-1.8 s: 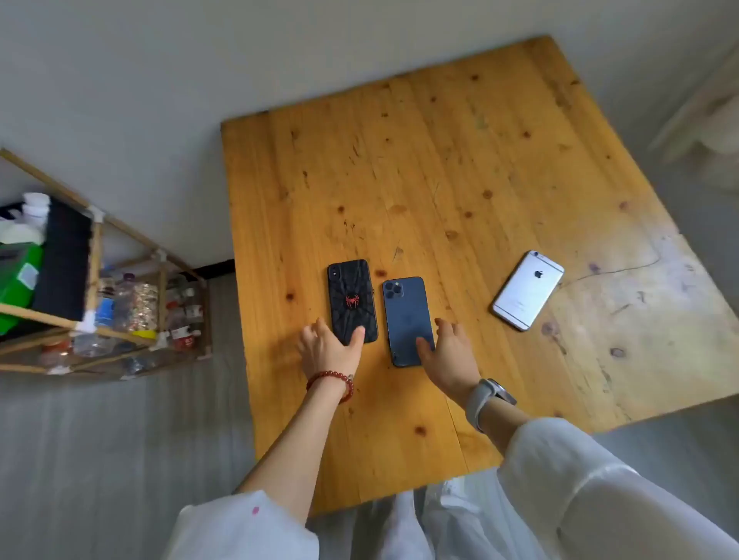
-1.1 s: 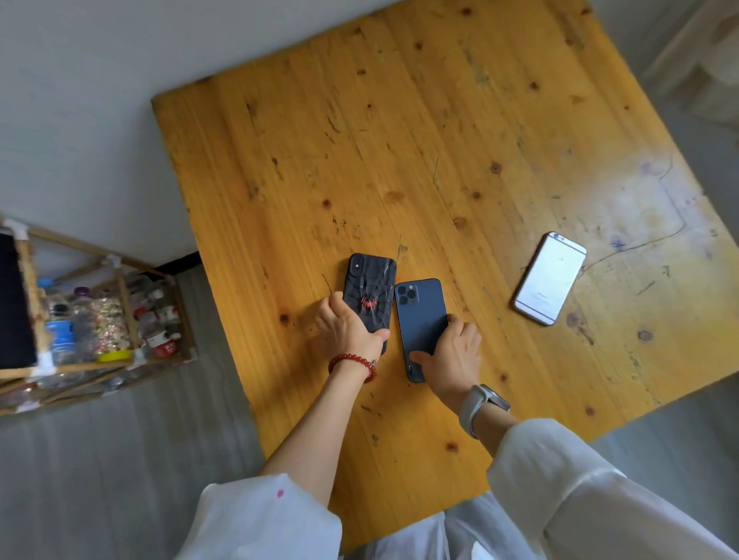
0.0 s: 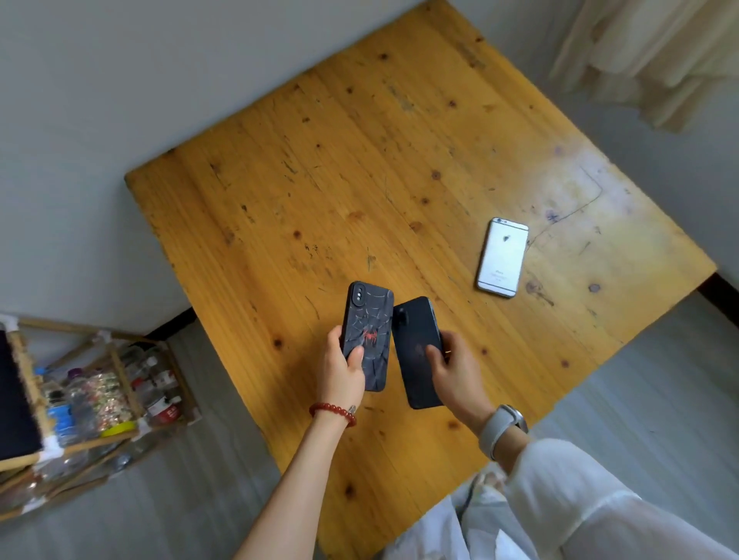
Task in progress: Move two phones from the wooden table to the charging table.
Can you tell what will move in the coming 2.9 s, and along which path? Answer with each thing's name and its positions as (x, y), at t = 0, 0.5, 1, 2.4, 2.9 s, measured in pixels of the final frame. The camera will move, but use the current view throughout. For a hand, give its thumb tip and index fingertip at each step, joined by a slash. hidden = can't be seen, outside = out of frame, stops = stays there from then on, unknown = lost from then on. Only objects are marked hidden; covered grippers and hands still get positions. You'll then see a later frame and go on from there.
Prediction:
black phone with red spider case: (368, 333) outside outside hidden hidden
blue iPhone: (419, 351) outside outside hidden hidden
left hand: (357, 346)/(339, 321) (729, 482)/(724, 445) outside unknown
right hand: (430, 341)/(431, 331) outside outside unknown

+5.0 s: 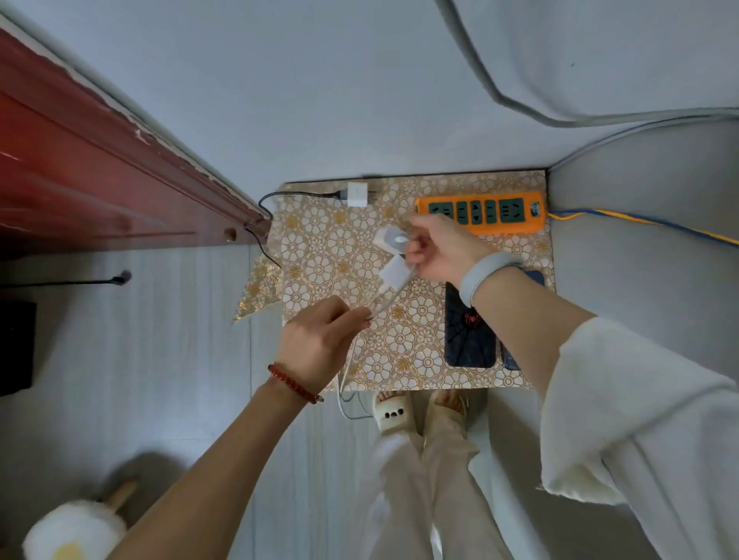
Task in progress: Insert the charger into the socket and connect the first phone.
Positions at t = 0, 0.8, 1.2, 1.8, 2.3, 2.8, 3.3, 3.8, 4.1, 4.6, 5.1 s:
white charger with cable: (393, 240) (548, 217) (534, 205) (518, 204) (516, 203) (516, 205) (529, 207) (536, 212) (540, 213) (537, 210) (534, 212)
left hand: (362, 315)/(363, 313) (459, 269)/(454, 270) (449, 271)/(446, 272) (395, 251)/(394, 253) (396, 231)/(393, 232) (405, 304)/(403, 304) (403, 289)/(410, 282) (405, 331)/(420, 336) (366, 314)/(379, 309) (313, 328)/(331, 328) (291, 355)/(314, 360)
right hand: (401, 226)/(400, 227) (571, 210)/(566, 221) (555, 197)/(547, 198) (534, 206)/(515, 193) (517, 205)/(519, 203) (528, 241)/(525, 232) (466, 370)/(453, 381) (457, 407)/(436, 404) (495, 383)/(489, 408) (516, 396)/(518, 418) (529, 397)/(534, 414)

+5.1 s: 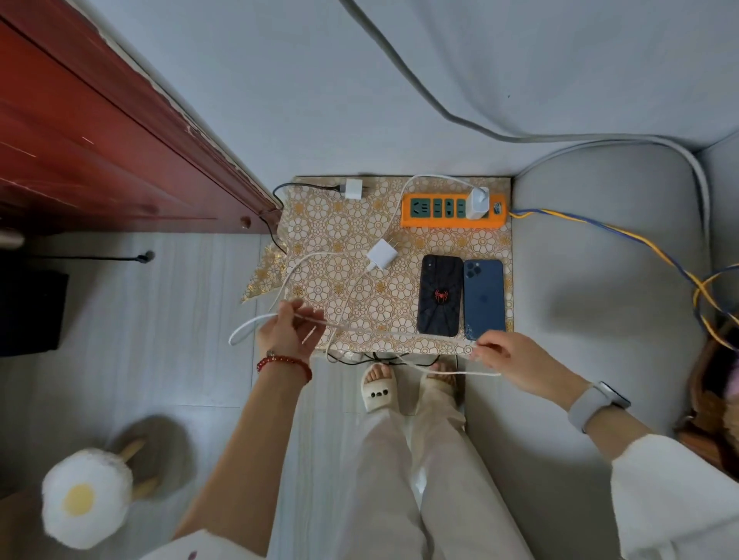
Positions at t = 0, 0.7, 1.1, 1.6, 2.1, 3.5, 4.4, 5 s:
blue iPhone: (484, 298) (484, 298) (484, 298) (484, 298) (484, 298) (484, 298) (429, 267) (438, 261)
left hand: (290, 302)/(307, 305) (332, 318)/(345, 309) (422, 342)/(426, 337) (424, 343)/(424, 300) (370, 361)/(393, 352) (442, 315)/(441, 300) (417, 273)/(423, 269) (426, 269)/(431, 266)
right hand: (471, 346)/(473, 358) (475, 347)/(475, 357) (455, 336)/(450, 337) (456, 334)/(451, 339) (520, 302)/(514, 291) (497, 297)/(486, 296) (468, 322)/(467, 332) (477, 303)/(467, 309)

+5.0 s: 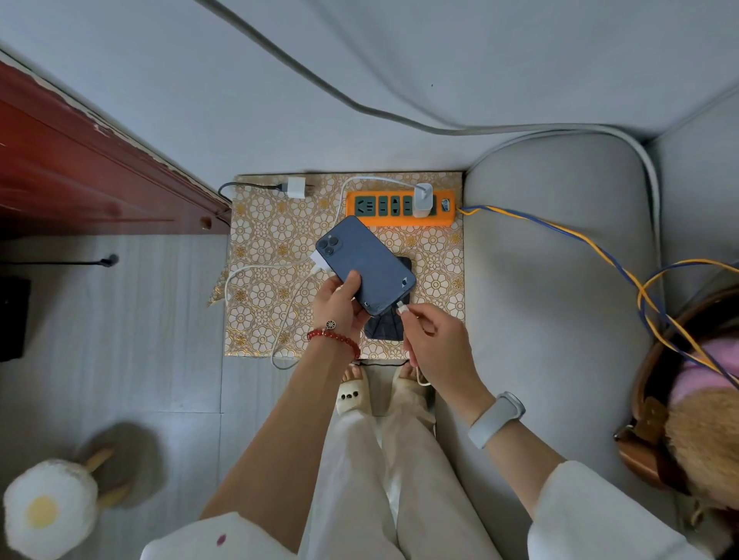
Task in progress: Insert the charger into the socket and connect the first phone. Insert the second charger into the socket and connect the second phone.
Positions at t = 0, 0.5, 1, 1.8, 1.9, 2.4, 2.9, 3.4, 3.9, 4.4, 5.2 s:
black phone with red spider case: (386, 323) (386, 323) (387, 309) (389, 293) stops
blue iPhone: (365, 264) (368, 269) (401, 300) (433, 293) (434, 292) (432, 301) stops
white charger with cable: (320, 260) (320, 260) (320, 260) (320, 260) (320, 260) (326, 255) (345, 272) (366, 258) (374, 242) (379, 226) (361, 192)
left hand: (357, 273)/(362, 270) (362, 279)/(362, 276) (387, 312)/(391, 303) (390, 322)/(367, 294) (390, 322)/(367, 296) (326, 271)/(304, 254) (345, 289)/(332, 268) (346, 280)/(344, 256) (335, 234)/(342, 227) (370, 239)/(367, 205) (357, 202)/(345, 175)
right hand: (404, 309)/(395, 316) (406, 312)/(399, 327) (431, 307)/(438, 294) (445, 321)/(454, 306) (440, 323)/(446, 296) (414, 311)/(413, 287) (394, 290)/(389, 255) (379, 272)/(372, 242) (376, 260)/(373, 219) (382, 242)/(383, 211) (444, 231)/(407, 227)

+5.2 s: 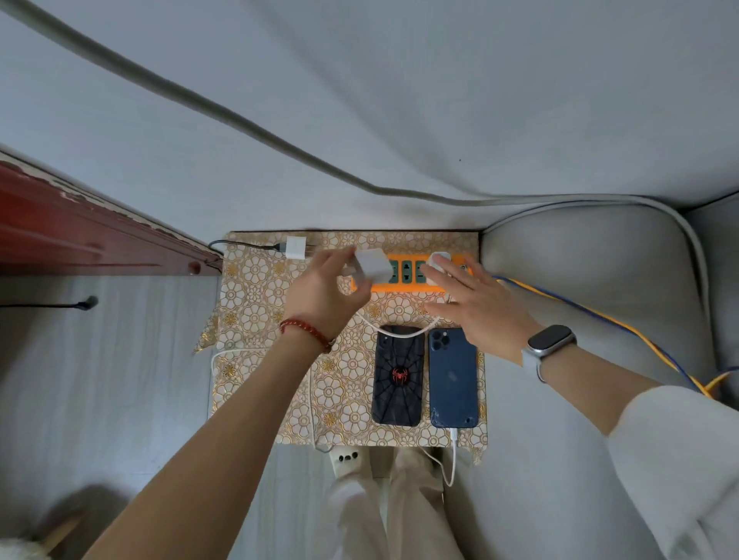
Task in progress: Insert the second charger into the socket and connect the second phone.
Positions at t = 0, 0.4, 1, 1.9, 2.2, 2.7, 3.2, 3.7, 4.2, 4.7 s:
white charger with cable: (372, 267) (392, 272) (406, 268) (408, 268) (407, 270) (398, 287) (390, 302) (391, 292) (395, 286) (398, 284)
left hand: (367, 277)/(352, 245) (388, 281)/(386, 246) (409, 271)/(408, 249) (370, 284)/(374, 263) (333, 320)/(326, 318) (313, 358)/(331, 348) (315, 443)/(333, 457) (247, 428)/(203, 397) (278, 487)/(284, 484) outside
right hand: (464, 306)/(421, 300) (459, 310)/(425, 293) (465, 326)/(445, 277) (452, 334)/(433, 284) (418, 349)/(414, 298) (331, 473)/(326, 478) (347, 409)/(337, 398) (376, 506)/(371, 538) (432, 446)/(438, 444) (479, 377)/(463, 369)

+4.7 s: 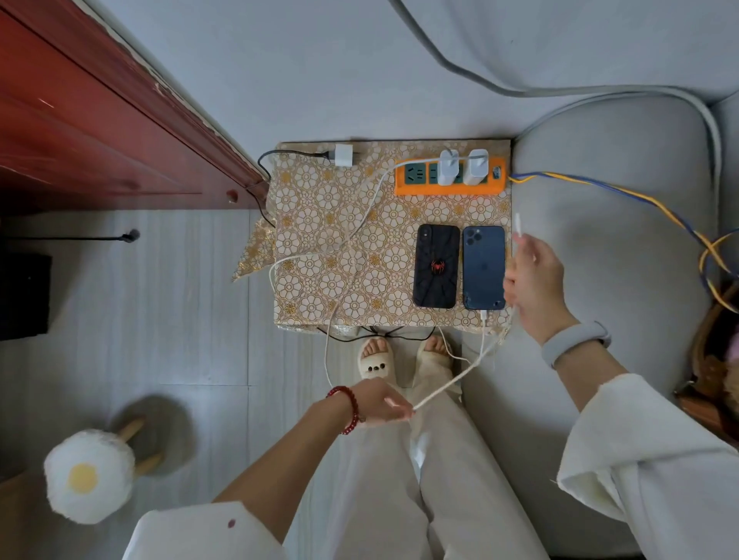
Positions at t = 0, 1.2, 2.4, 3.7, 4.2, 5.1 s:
black phone with red spider case: (436, 266) (441, 270) (422, 252) (438, 267) (431, 262) (431, 262)
white charger with cable: (448, 166) (448, 166) (452, 164) (451, 172) (448, 160) (449, 196)
left hand: (410, 413)/(412, 409) (429, 282)/(433, 282) (408, 268)/(416, 264) (419, 278)/(409, 271) (367, 237)/(373, 241) (251, 318)/(231, 287)
right hand: (517, 240)/(502, 237) (464, 275)/(453, 275) (439, 297)/(439, 321) (461, 300)/(457, 281) (455, 265)/(450, 253) (334, 274)/(316, 272)

